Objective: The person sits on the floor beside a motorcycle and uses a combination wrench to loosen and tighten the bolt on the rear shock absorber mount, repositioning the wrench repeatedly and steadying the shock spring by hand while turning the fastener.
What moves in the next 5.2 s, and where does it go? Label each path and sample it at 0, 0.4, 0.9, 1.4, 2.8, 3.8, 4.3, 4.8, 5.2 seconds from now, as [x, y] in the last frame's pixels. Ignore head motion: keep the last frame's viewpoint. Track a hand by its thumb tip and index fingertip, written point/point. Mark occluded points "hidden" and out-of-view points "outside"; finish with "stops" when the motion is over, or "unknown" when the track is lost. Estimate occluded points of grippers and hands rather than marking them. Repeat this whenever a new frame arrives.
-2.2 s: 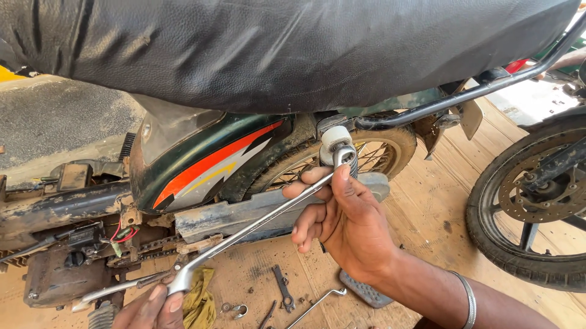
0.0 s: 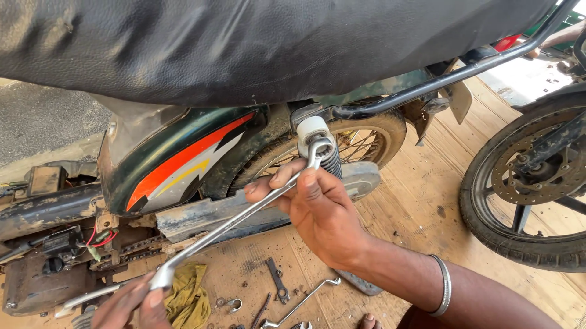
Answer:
long silver ring wrench: [241, 218] [252, 210] [282, 207] [277, 218] [313, 205] [411, 147] [414, 145] [302, 228] [295, 225]
left hand: [157, 305]/[154, 279] [181, 289]/[181, 273] [241, 288]/[234, 246] [240, 289]/[231, 274] [273, 273]/[263, 270] [248, 286]/[242, 280] [254, 286]/[247, 281] [291, 295]/[273, 249] [273, 288]/[269, 276]
right hand: [310, 176]/[281, 189] [311, 174]/[284, 189] [315, 171]/[293, 183] [315, 174]/[301, 187] [330, 161]/[312, 193] [330, 156]/[360, 153] [363, 162]/[379, 159] [321, 179]/[299, 195] [333, 172]/[304, 184]

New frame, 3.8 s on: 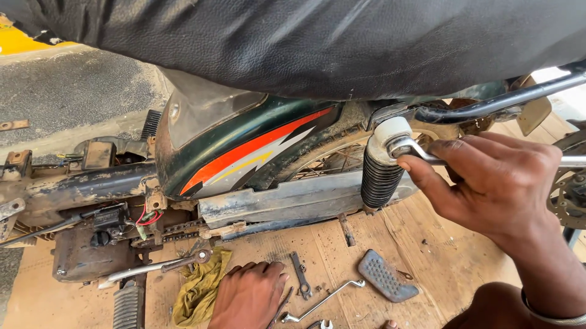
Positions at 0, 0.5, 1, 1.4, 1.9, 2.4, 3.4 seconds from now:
long silver ring wrench: [508, 159] [510, 156] [364, 231] [347, 226] [316, 218] [371, 223] [408, 211]
left hand: [282, 281]/[275, 274] [286, 281]/[278, 275] [330, 296]/[311, 246] [313, 287]/[307, 274] [268, 256]/[257, 248] [371, 258]/[331, 234] [423, 193]/[419, 211]
right hand: [405, 158]/[438, 158] [446, 169]/[458, 167] [390, 182]/[361, 196] [406, 176]/[372, 186] [403, 172]/[364, 178] [431, 184]/[387, 191] [513, 194]/[497, 196]

